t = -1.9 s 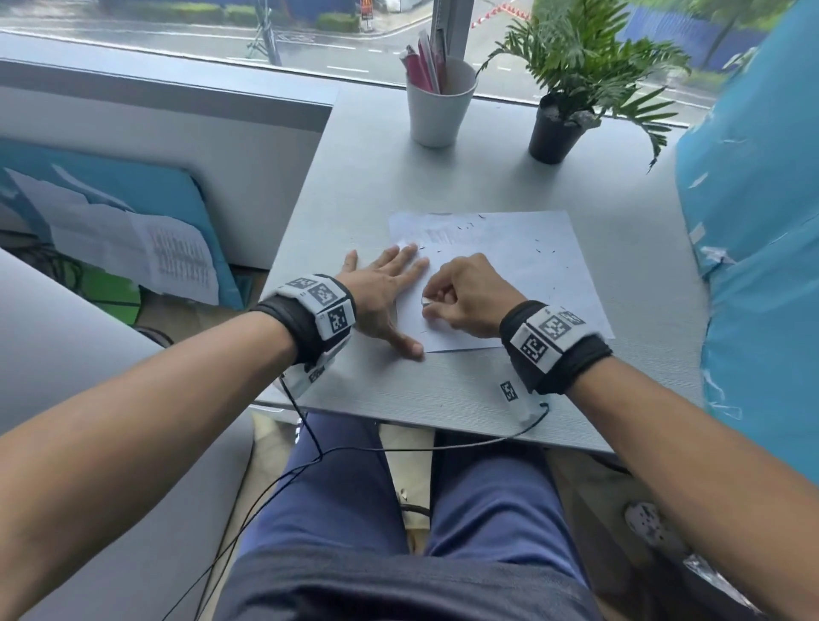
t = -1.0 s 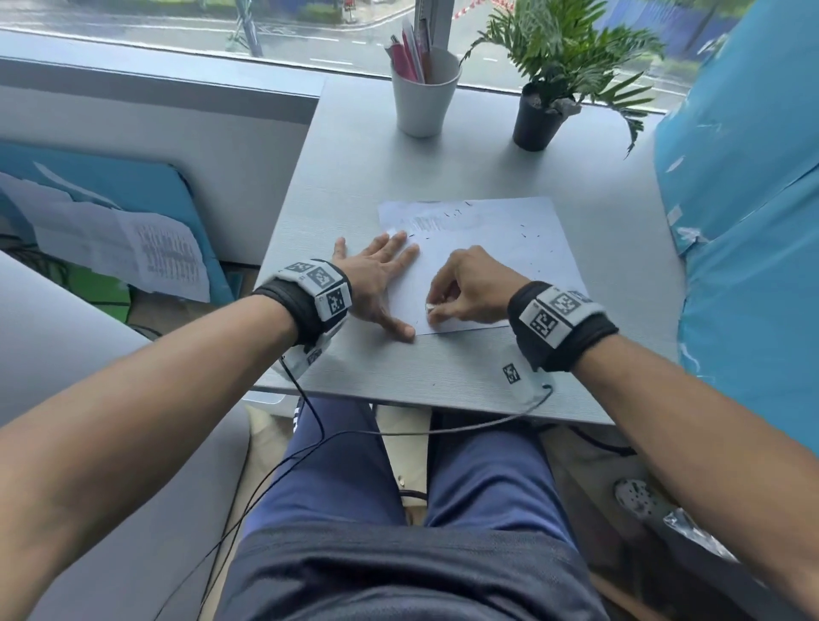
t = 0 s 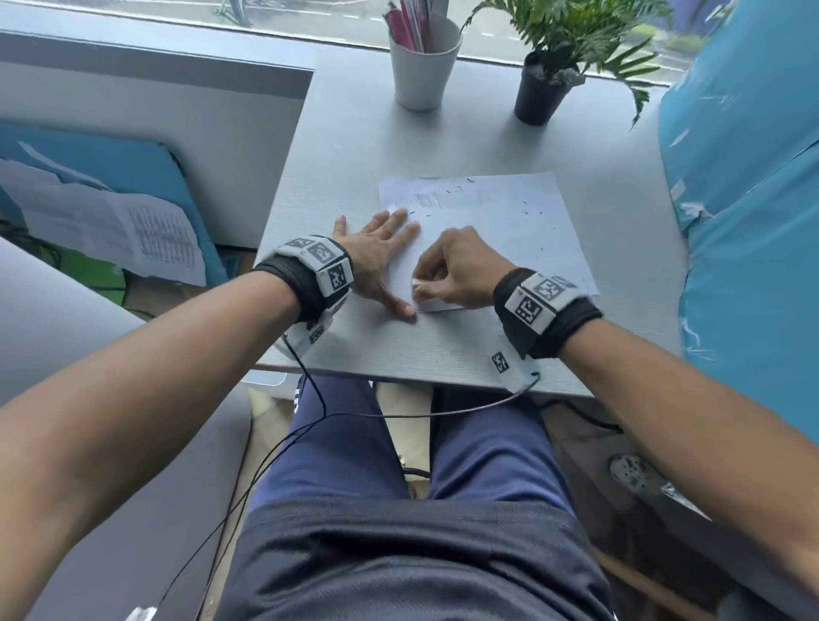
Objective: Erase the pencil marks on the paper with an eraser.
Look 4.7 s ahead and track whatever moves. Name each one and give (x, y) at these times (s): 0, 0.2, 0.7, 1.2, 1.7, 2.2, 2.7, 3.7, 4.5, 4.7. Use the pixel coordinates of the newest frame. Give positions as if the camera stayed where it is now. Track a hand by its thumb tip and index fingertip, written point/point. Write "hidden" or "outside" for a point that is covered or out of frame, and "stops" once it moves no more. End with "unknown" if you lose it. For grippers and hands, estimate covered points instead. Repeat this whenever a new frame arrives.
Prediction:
white sheet of paper: (486, 237) (488, 235) (488, 239) (483, 236) (479, 238) (470, 214) (467, 208) (455, 222) (440, 216) (438, 215)
small white eraser: (416, 283) (413, 251) (414, 269) (433, 293) (475, 246) (477, 231) (478, 227) (473, 257) (494, 249) (501, 252)
left hand: (417, 319)/(414, 221) (417, 316)/(412, 219) (419, 319)/(415, 222) (417, 319)/(415, 222) (417, 318)/(417, 222) (437, 367)/(456, 285) (453, 327)/(473, 269) (422, 282)/(397, 215) (436, 303)/(444, 236) (451, 298)/(455, 240)
right hand: (419, 293)/(424, 292) (412, 267)/(420, 265) (418, 279)/(426, 280) (434, 302)/(434, 297) (468, 260)/(473, 257) (473, 237)/(474, 229) (472, 236)/(474, 230) (474, 263)/(475, 263) (493, 253)/(494, 252) (497, 261)/(499, 254)

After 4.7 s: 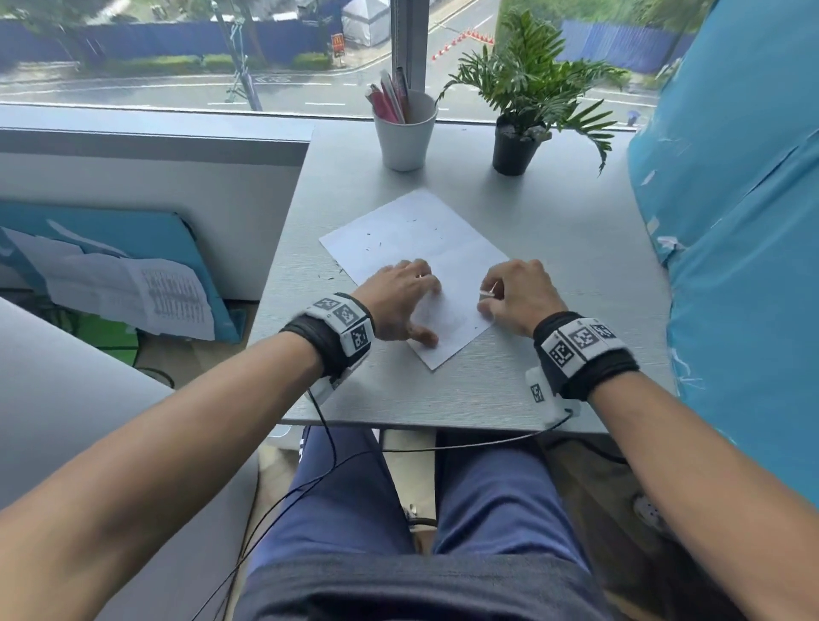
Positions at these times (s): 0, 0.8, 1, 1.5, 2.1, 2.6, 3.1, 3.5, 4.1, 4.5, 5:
small white eraser: (486, 296) (482, 295) (462, 327) (456, 338) (461, 321) (450, 335) (463, 309) (457, 315) (463, 302) (478, 295) (502, 277)
left hand: (442, 342)/(443, 287) (447, 367)/(476, 283) (444, 369)/(476, 282) (445, 370)/(475, 281) (445, 370)/(475, 283) (445, 370)/(474, 282) (444, 371)/(473, 282) (447, 372)/(474, 279) (443, 373)/(473, 281) (441, 374)/(472, 281) (446, 367)/(470, 279)
right hand: (483, 304)/(485, 298) (477, 303)/(485, 307) (464, 332)/(477, 338) (455, 347)/(467, 350) (460, 329)/(467, 330) (450, 343)/(461, 346) (461, 316)/(468, 318) (458, 323)/(467, 324) (464, 308)/(472, 312) (471, 302)/(479, 305) (492, 288)/(500, 282)

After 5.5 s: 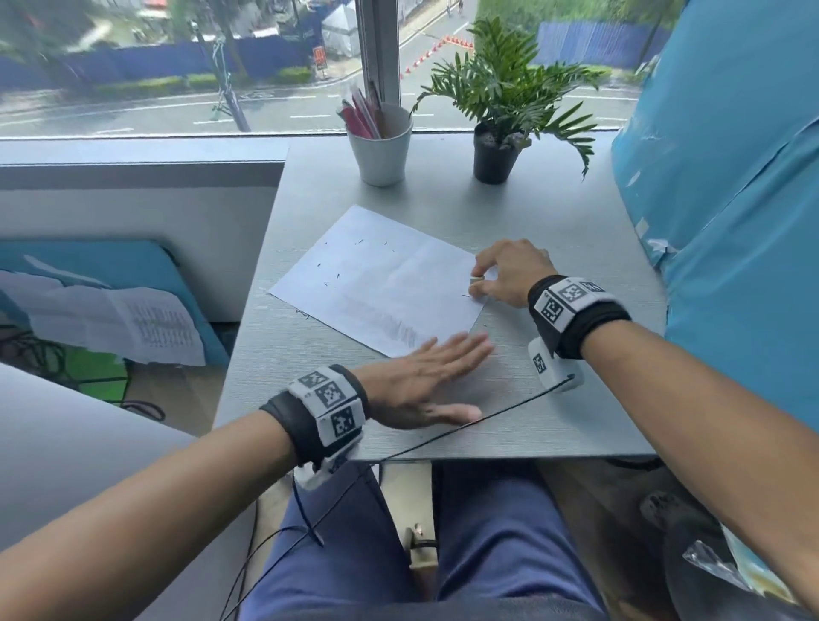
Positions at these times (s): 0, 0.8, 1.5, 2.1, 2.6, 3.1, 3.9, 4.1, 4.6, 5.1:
white sheet of paper: (384, 282) (386, 279) (390, 322) (388, 320) (387, 321) (391, 315) stops
small white eraser: (476, 279) (452, 314) (443, 287) (431, 296) (420, 317) (455, 265) (441, 295) (443, 292) (464, 263) (446, 303)
left hand: (477, 411)/(488, 341) (421, 319)/(428, 285) (426, 348)/(446, 268) (426, 347)/(445, 268) (424, 355)/(445, 267) (423, 350)/(449, 264) (420, 354)/(452, 264) stops
right hand: (470, 288)/(475, 280) (446, 320)/(449, 310) (439, 296)/(446, 297) (430, 304)/(438, 304) (420, 323)/(421, 325) (450, 267)/(461, 269) (440, 304)/(449, 305) (439, 300)/(446, 302) (460, 267)/(469, 268) (442, 316)/(452, 315)

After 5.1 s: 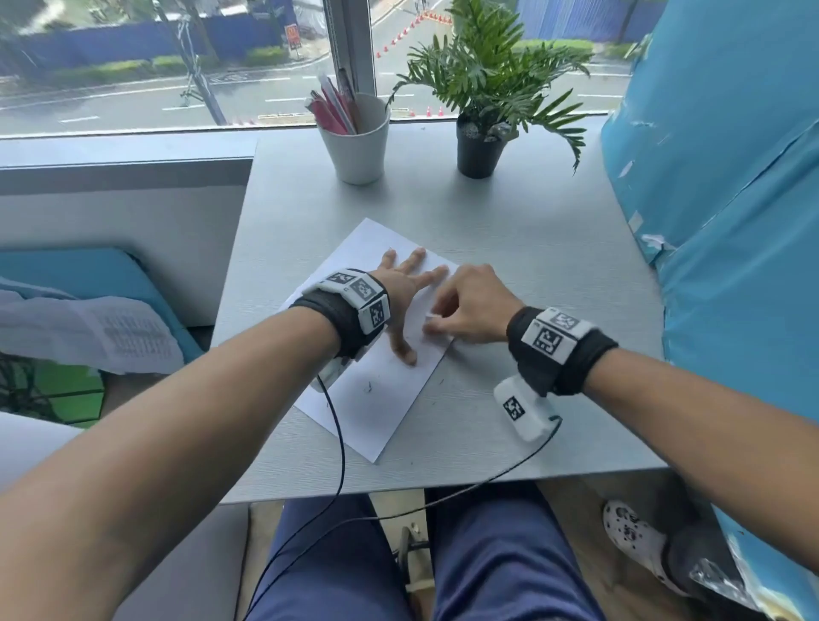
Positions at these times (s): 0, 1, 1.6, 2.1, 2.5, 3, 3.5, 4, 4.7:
white sheet of paper: (376, 330) (376, 329) (355, 318) (352, 322) (352, 322) (354, 323) (354, 324) (362, 327) (370, 321)
small white eraser: (433, 316) (463, 280) (464, 321) (437, 338) (458, 314) (456, 306) (433, 303) (443, 295) (398, 323)
left hand: (407, 370)/(443, 266) (407, 370)/(444, 269) (403, 375)/(428, 307) (429, 381)/(447, 296) (429, 383)/(449, 296) (428, 381)/(448, 293) (427, 381)/(439, 293) (396, 376)/(415, 297) (400, 404)/(412, 294)
right hand: (429, 330)/(439, 328) (455, 290)/(464, 289) (458, 329)/(466, 323) (433, 342)/(445, 342) (449, 322)/(459, 326) (448, 315)/(457, 315) (424, 308)/(432, 311) (435, 302)/(443, 298) (393, 331)/(401, 331)

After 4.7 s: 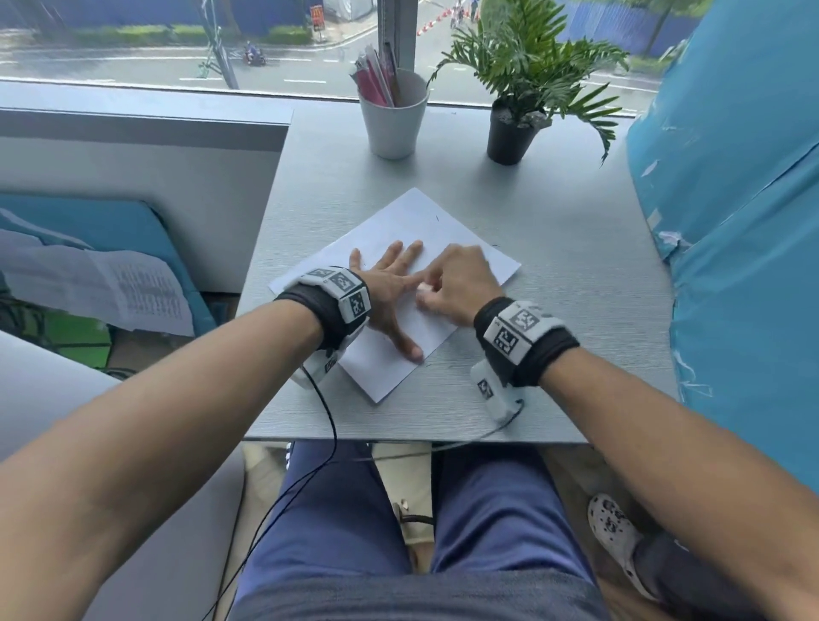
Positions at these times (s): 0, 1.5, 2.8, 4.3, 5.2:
small white eraser: (424, 288) (459, 273) (453, 266) (481, 249) (434, 289)
left hand: (419, 363)/(437, 264) (425, 370)/(443, 262) (417, 368)/(443, 265) (443, 354)/(441, 268) (432, 329)/(435, 249)
right hand: (418, 295)/(425, 296) (452, 283)/(459, 279) (446, 273)/(455, 277) (472, 261)/(483, 255) (428, 298)/(439, 295)

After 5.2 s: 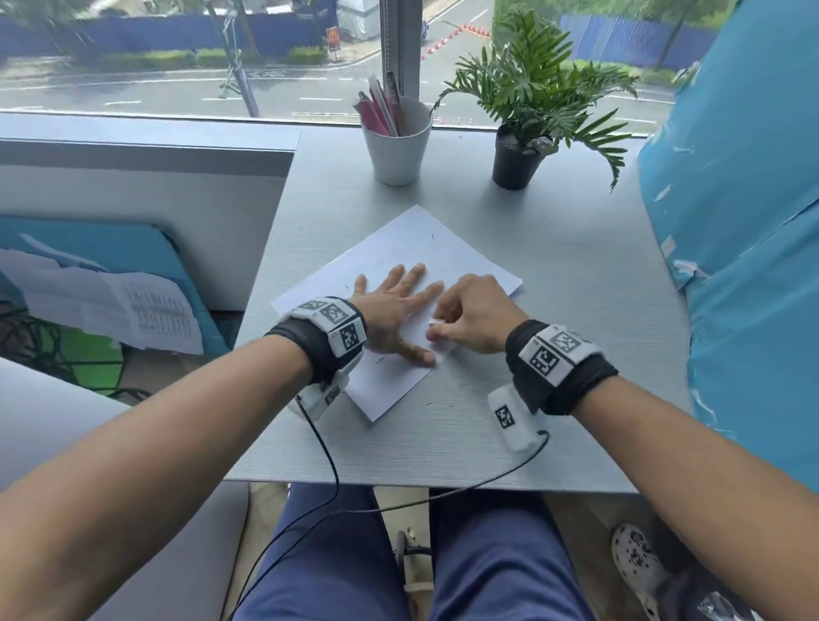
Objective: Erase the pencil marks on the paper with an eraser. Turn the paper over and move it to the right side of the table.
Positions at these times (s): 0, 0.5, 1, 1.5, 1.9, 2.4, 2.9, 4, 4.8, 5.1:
white sheet of paper: (397, 303) (403, 291) (374, 275) (373, 234) (377, 205) (375, 242) (390, 172) (458, 153) (582, 299) (580, 326)
small white eraser: (435, 323) (481, 292) hidden hidden hidden hidden hidden hidden hidden hidden
left hand: (434, 364)/(438, 280) (357, 275)/(342, 258) (304, 298)/(266, 281) (294, 270)/(247, 243) (303, 256)/(276, 227) (309, 214)/(296, 210) (272, 168)/(265, 167) (359, 188)/(354, 187) (537, 393)/(541, 361) (521, 454)/(546, 377)
right hand: (429, 332)/(440, 329) (471, 301)/(482, 294) (462, 284)/(474, 272) (460, 293)/(471, 274) (482, 282)/(494, 267) (470, 286)/(481, 268) (466, 236)/(478, 217) (539, 248)/(539, 252) (598, 325)/(611, 326) (621, 343)/(630, 323)

